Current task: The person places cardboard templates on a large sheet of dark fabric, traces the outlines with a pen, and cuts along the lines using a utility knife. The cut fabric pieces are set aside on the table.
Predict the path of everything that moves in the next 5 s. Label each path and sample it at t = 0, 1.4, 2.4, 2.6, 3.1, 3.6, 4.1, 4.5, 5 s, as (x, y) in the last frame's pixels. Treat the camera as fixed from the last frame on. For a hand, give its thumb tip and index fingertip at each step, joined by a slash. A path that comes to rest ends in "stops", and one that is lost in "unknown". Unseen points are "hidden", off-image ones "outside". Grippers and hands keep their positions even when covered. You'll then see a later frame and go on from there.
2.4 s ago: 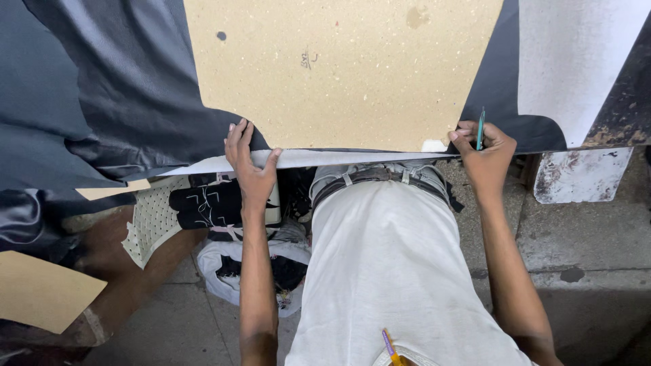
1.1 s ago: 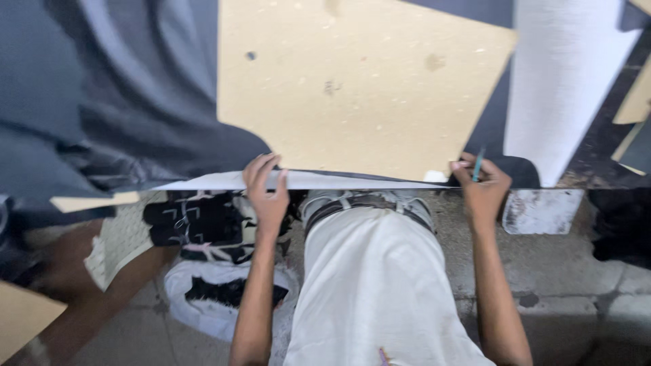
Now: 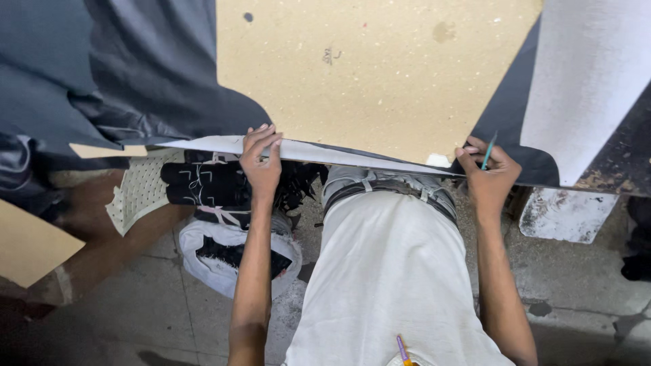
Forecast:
large tan cardboard template: (361, 56) (374, 56) (388, 33) (384, 29) (399, 34) (389, 47) (381, 60) (357, 57) (353, 46)
teal utility knife: (488, 153) (508, 150) (329, 8) outside (317, 1) outside outside outside (561, 35)
left hand: (279, 140)/(281, 135) (291, 143)/(290, 138) (359, 61)/(330, 38) (369, 61)/(345, 41) (379, 82)/(366, 68) (377, 96)/(352, 66) (363, 100)/(336, 71) (328, 94)/(294, 64) (444, 162)/(471, 96)
right hand: (460, 150)/(468, 138) (474, 150)/(485, 139) (320, 66)/(283, 54) (307, 56)/(276, 60) (318, 60)/(301, 67) outside outside (607, 48)/(597, 27) (555, 40)/(570, 20)

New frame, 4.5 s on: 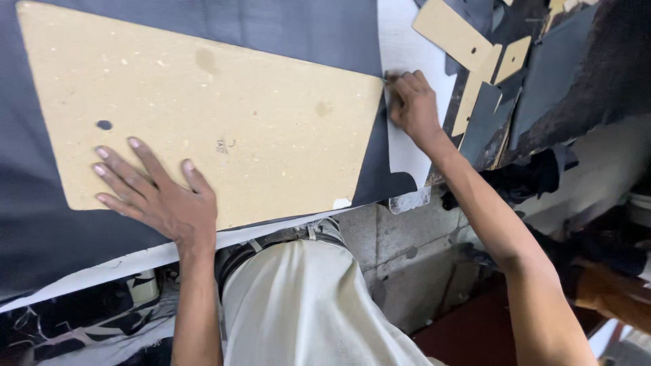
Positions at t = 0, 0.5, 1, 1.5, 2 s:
large tan cardboard template: (209, 122) (203, 115) (206, 125) (211, 126) (214, 135)
teal utility knife: (269, 55) (366, 86) (350, 119) (324, 217) (393, 174)
left hand: (188, 165)/(133, 143) (318, 193)/(322, 138) (315, 206)/(326, 143) (313, 208)/(320, 142) (307, 198)/(311, 128)
right hand: (394, 93)/(384, 80) (364, 91)/(368, 76) (344, 133)/(349, 121) (323, 228)/(324, 220) (376, 177)/(394, 167)

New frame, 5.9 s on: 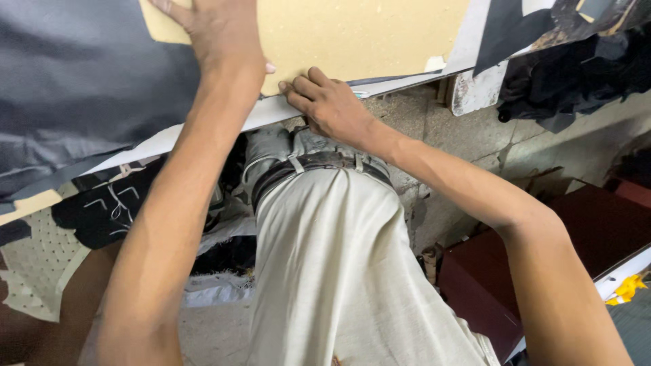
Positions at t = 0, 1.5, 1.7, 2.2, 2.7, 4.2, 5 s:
large tan cardboard template: (320, 10) outside (518, 15) outside outside stops
teal utility knife: (358, 96) (433, 41) (437, 42) (453, 14) outside (451, 22) outside
left hand: (267, 64)/outside outside (73, 33)/(64, 5) outside outside unknown
right hand: (310, 110)/(285, 86) (418, 46)/(430, 24) (411, 44)/(420, 28) (424, 30)/(436, 22) outside (449, 2)/(439, 6) outside

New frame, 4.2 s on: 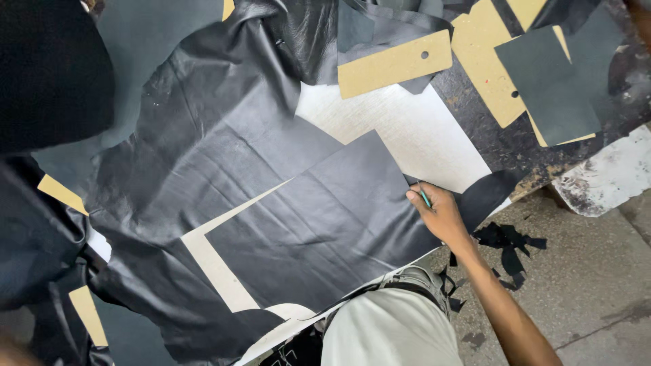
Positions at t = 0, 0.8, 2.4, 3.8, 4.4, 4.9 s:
teal utility knife: (425, 198) (431, 178) (321, 223) hidden hidden outside
large cut leather panel: (320, 229) (327, 221) (293, 210) hidden outside outside
left hand: (42, 148)/(42, 125) (314, 296)/(302, 300) (246, 266)/(241, 252) (284, 287)/(265, 279) (283, 274)/(275, 267) (393, 176)/(372, 158)
right hand: (410, 192)/(411, 191) (399, 189)/(421, 173) (303, 230)/(304, 210) unknown

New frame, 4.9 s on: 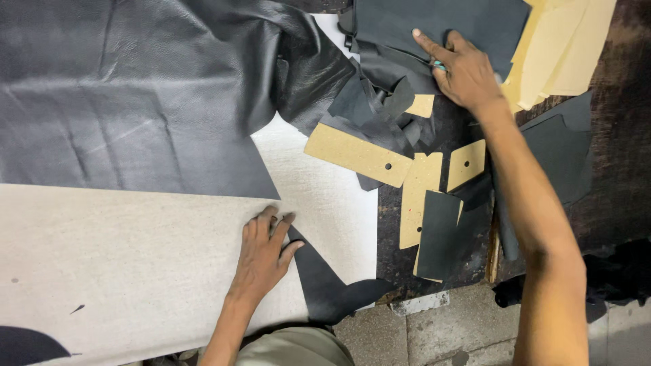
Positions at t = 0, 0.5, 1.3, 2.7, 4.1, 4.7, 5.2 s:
teal utility knife: (439, 66) (458, 161) (271, 267) (294, 276) (274, 299) (327, 308) (190, 321)
large cut leather panel: (442, 25) (418, 30) stops
curved fin-shaped leather scrap: (328, 288) (329, 291) (216, 281) (226, 279) (229, 273) (233, 279) (222, 283)
rectangular dark leather strip: hidden hidden hidden hidden hidden (199, 303) (210, 311)
left hand: (301, 246)/(291, 218) (301, 234)/(304, 224) (150, 300)/(144, 298) (254, 327)/(259, 286) (224, 336)/(225, 302) (261, 342)/(269, 300) (147, 314)/(147, 309)
right hand: (452, 58)/(436, 26) (445, 143)/(431, 130) (255, 268)/(272, 263) (297, 275)/(300, 265) (239, 294)/(222, 277) (295, 291)/(281, 277) (193, 322)/(195, 304)

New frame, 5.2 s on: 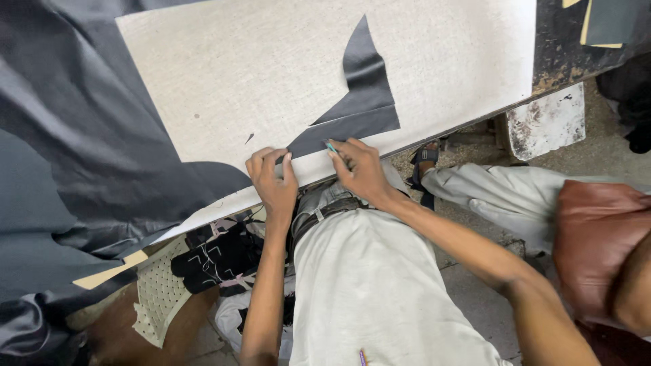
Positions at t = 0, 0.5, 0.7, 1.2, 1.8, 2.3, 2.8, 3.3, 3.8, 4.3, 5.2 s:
teal utility knife: (333, 149) (303, 147) (330, 140) (403, 120) (414, 134) (466, 75) outside outside outside stops
large dark leather sheet: (76, 102) (76, 102) (76, 102) (76, 102) (76, 102) (76, 102) (76, 102) (76, 102) (76, 102) outside (21, 103)
curved fin-shaped leather scrap: (364, 81) (364, 81) (364, 81) (364, 81) (364, 81) (364, 81) (357, 72) (289, 146) (320, 215) hidden hidden
rectangular dark leather strip: (356, 126) (356, 126) (356, 126) (356, 126) (343, 129) (420, 101) outside stops
small triangular leather offcut: hidden (284, 157) (286, 160) (297, 160) (297, 160) (297, 160) (297, 160) hidden hidden hidden hidden
left hand: (291, 158)/(290, 152) (300, 145)/(292, 156) (298, 151)/(291, 153) (356, 176)/(359, 169) (375, 131)/(371, 111) (416, 114)/(405, 107) (339, 78)/(328, 77) (299, 154)/(286, 160) (308, 221)/(296, 213) (179, 216)/(162, 220) outside
right hand: (333, 155)/(330, 140) (309, 163)/(309, 146) (316, 183)/(315, 170) (401, 127)/(404, 114) (413, 144)/(413, 135) (434, 78)/(438, 80) outside outside outside outside outside

